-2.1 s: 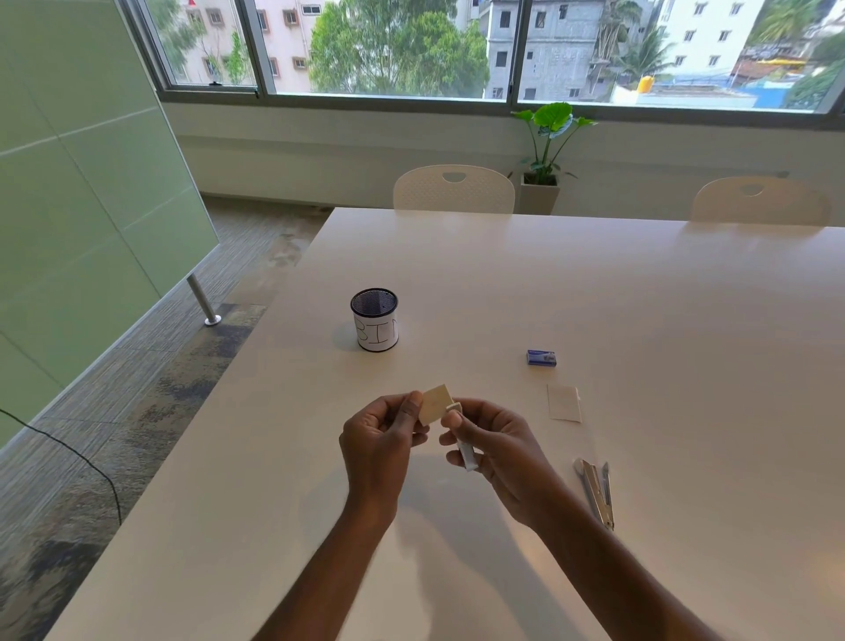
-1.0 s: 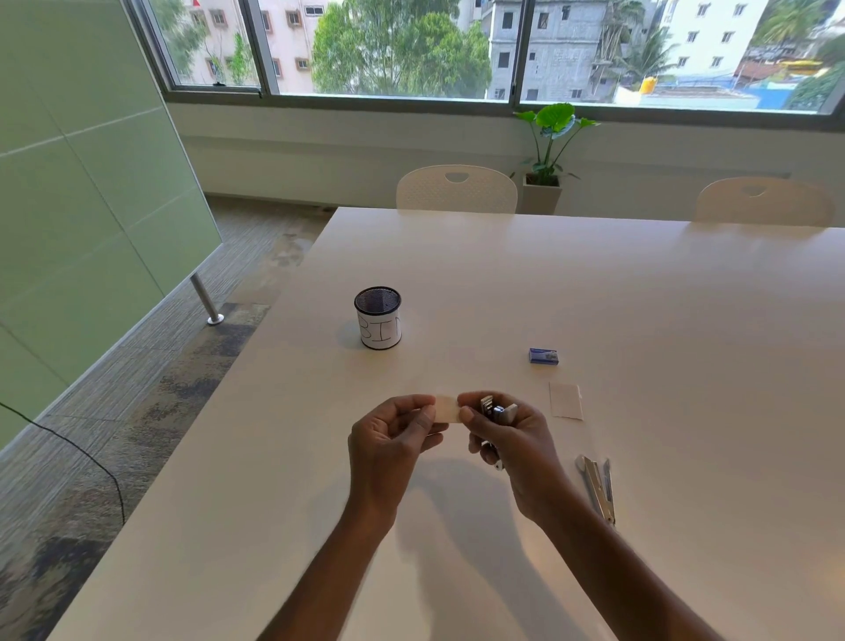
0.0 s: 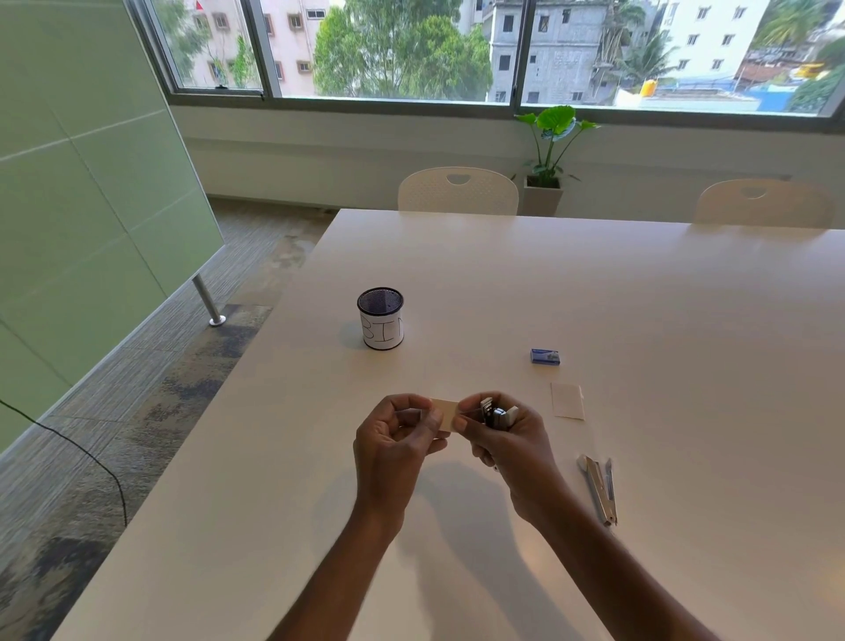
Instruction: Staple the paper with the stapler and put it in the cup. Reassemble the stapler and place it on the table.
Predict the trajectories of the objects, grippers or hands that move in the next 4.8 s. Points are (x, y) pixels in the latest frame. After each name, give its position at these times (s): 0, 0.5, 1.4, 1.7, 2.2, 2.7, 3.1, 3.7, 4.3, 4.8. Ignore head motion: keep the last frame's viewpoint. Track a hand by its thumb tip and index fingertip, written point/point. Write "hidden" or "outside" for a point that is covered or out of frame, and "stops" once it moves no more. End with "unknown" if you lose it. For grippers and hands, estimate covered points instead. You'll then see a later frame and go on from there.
small tan paper: (444, 415) (441, 411) (437, 400) (431, 396) (408, 320) (383, 296) hidden hidden hidden hidden
silver metal stapler: (496, 420) (496, 420) (491, 409) (483, 403) (452, 321) (409, 285) (416, 289) (427, 358) (439, 444) (429, 472)
left hand: (434, 412)/(427, 405) (433, 412)/(430, 405) (428, 403)/(424, 383) (424, 398)/(415, 381) (397, 403)/(400, 400) (390, 405)/(396, 399) (390, 405)/(394, 398) (386, 395)/(395, 408) (422, 423)/(420, 426) (428, 443)/(424, 444)
right hand: (456, 424)/(462, 416) (457, 417)/(459, 412) (449, 408)/(458, 400) (446, 401)/(446, 398) (422, 328)/(421, 327) (393, 298)/(393, 296) (397, 302)/(396, 299) (421, 391)/(425, 382) (426, 454)/(439, 461) (410, 470)/(440, 487)

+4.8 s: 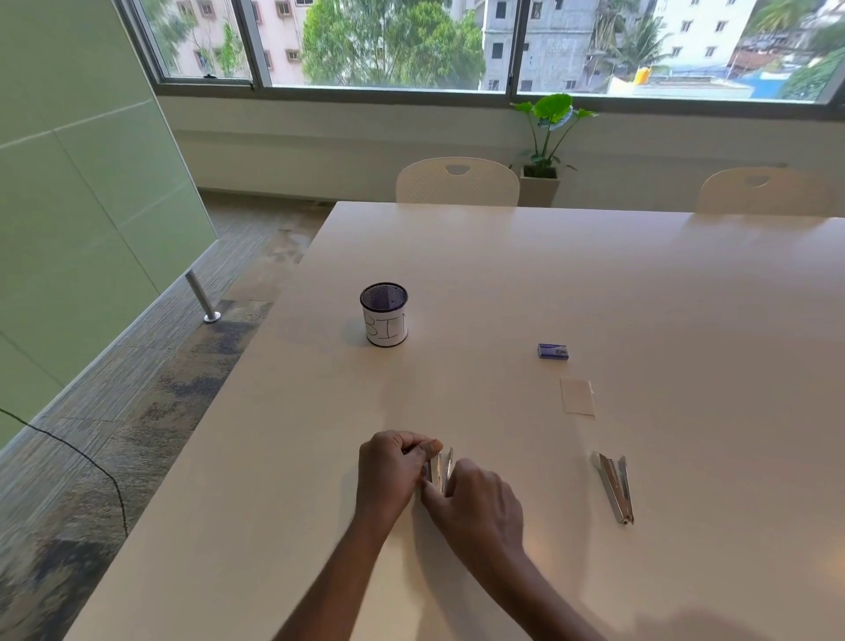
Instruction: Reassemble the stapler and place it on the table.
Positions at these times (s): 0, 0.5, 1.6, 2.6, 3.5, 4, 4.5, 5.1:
silver metal stapler: (615, 486) (615, 486) (629, 474) (611, 466) (634, 447) (614, 496) (602, 494) (602, 500)
left hand: (437, 444)/(433, 445) (430, 419)/(427, 426) (611, 457)/(608, 460) (589, 458)/(600, 449) (592, 448)/(592, 438) (614, 461)/(630, 469) (596, 463)/(612, 465) (593, 468)/(610, 471)
right hand: (420, 473)/(451, 489) (439, 467)/(485, 490) (606, 468)/(630, 472) (612, 472)/(613, 458) (665, 441)/(643, 425) (624, 450)/(618, 429) (624, 444)/(619, 419) (616, 444)/(610, 437)

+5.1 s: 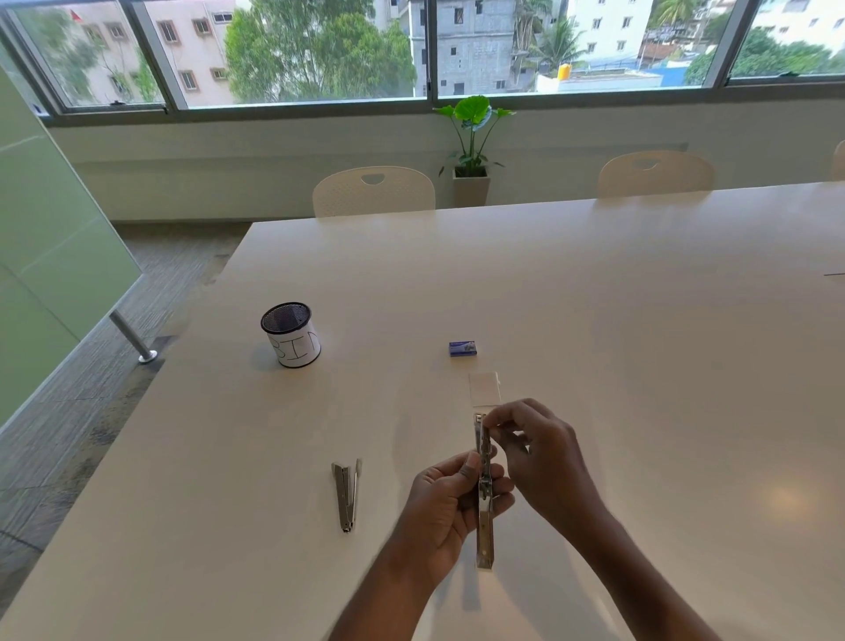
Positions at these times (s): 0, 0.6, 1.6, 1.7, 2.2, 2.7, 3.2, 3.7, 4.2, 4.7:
silver metal stapler: (485, 489) (478, 490) (478, 492) (478, 492) (475, 488) (471, 486) (468, 476) (469, 482) (473, 486) (468, 492)
left hand: (478, 460)/(498, 459) (471, 452)/(492, 454) (468, 456)/(486, 459) (468, 456)/(485, 459) (463, 453)/(479, 458) (460, 450)/(476, 452) (456, 440)/(473, 441) (456, 446)/(474, 447) (462, 450)/(480, 450) (460, 459)/(477, 459)
right hand: (502, 432)/(492, 427) (498, 441)/(484, 442) (487, 434)/(481, 450) (488, 435)/(484, 449) (490, 437)/(477, 450) (479, 435)/(459, 400) (476, 428)/(458, 395) (471, 430)/(457, 410) (475, 430)/(471, 437) (479, 448)/(468, 455)

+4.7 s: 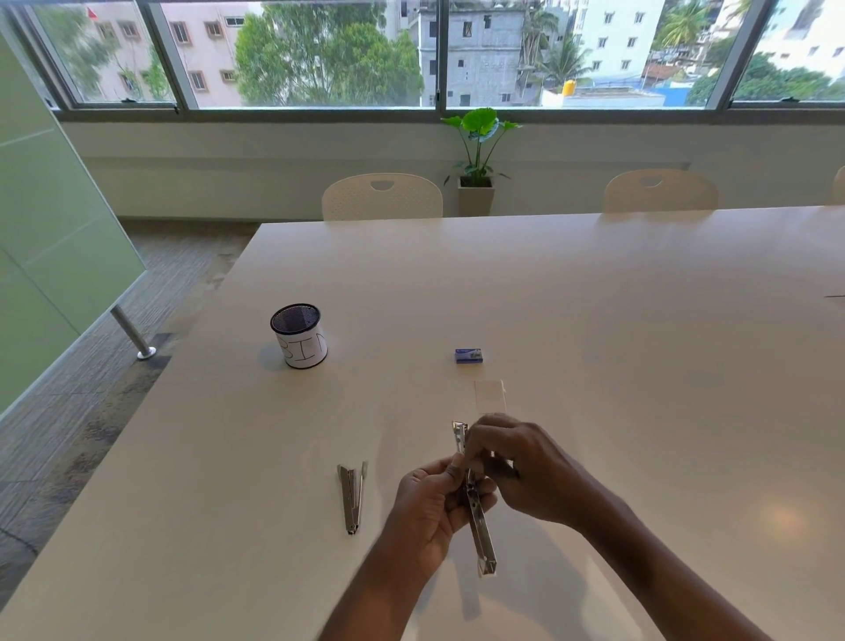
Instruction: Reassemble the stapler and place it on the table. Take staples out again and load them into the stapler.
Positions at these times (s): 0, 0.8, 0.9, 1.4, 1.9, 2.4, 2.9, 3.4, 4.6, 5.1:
silver metal stapler: (474, 498) (476, 502) (475, 501) (480, 473) (513, 483) (514, 487) (522, 494) stops
left hand: (468, 465)/(484, 466) (467, 468)/(484, 471) (465, 466)/(483, 466) (469, 456)/(482, 444) (443, 471)/(447, 461) (435, 445)/(437, 433) (455, 368)/(447, 358) (465, 357)/(457, 335) (458, 362)/(457, 347) (458, 361)/(457, 347)
right hand: (487, 454)/(477, 461) (479, 465)/(469, 453) (482, 463)/(467, 441) (479, 478)/(475, 466) (512, 481)/(504, 477) (506, 478)/(509, 457) (499, 370)/(502, 361) (484, 363)/(482, 351) (494, 361)/(492, 359) (493, 360)/(487, 358)

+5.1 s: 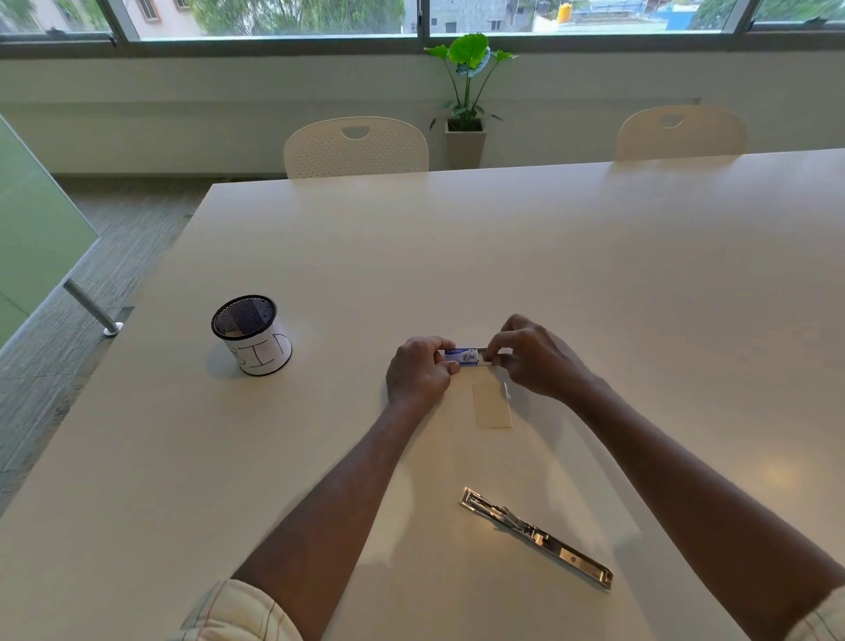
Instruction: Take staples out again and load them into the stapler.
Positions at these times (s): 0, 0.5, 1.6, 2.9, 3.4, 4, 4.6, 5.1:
silver metal stapler: (536, 537) (536, 537) (536, 537) (536, 537) (536, 537) (536, 535) (531, 524) (516, 509)
small strip of staples: hidden hidden (509, 343) hidden (511, 381) (519, 444) (525, 489) (521, 518)
left hand: (452, 361)/(450, 342) (450, 361)/(450, 342) (452, 363)/(452, 342) (455, 361)/(455, 341) (444, 361)/(432, 344) (479, 506)/(478, 461) (470, 505)/(476, 493) (465, 472)/(475, 464)
right hand: (495, 359)/(487, 357) (490, 352)/(483, 354) (505, 339)/(510, 337) (484, 358)/(486, 363) (537, 391)/(515, 374) (524, 451)/(522, 447) (531, 491)/(527, 482) (525, 515)/(518, 508)

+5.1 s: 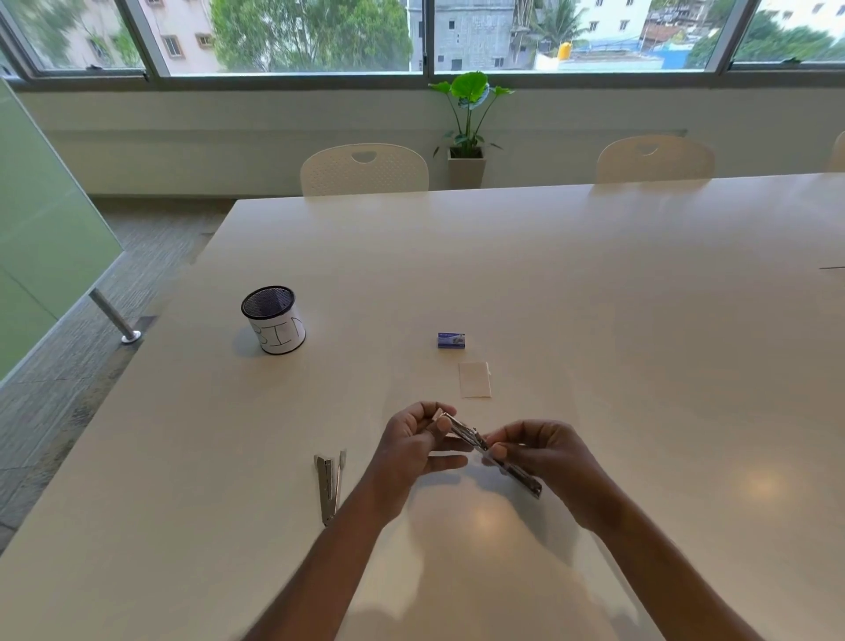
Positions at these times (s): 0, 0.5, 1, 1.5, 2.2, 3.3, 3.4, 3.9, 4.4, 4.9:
silver metal stapler: (488, 452) (488, 454) (462, 489) (454, 505) (455, 517) (437, 518) (436, 520) (433, 519) (437, 522) (421, 543)
small strip of staples: (490, 453) (498, 450) (507, 446) (492, 460) hidden hidden hidden hidden hidden hidden
left hand: (447, 420)/(455, 415) (482, 441)/(497, 431) (466, 463)/(489, 451) (461, 476)/(491, 465) (466, 488)/(499, 487) (441, 497)/(460, 493) (439, 500)/(456, 502) (433, 497)/(445, 511) (434, 508)/(451, 519) (443, 512)/(461, 521)
right hand: (493, 450)/(488, 446) (495, 446)/(486, 441) (512, 449)/(511, 438) (502, 469)/(496, 456) (494, 488)/(484, 479) (483, 524)/(477, 492) (477, 529)/(472, 495) (468, 537)/(460, 509) (472, 532)/(467, 500) (469, 523)/(470, 479)

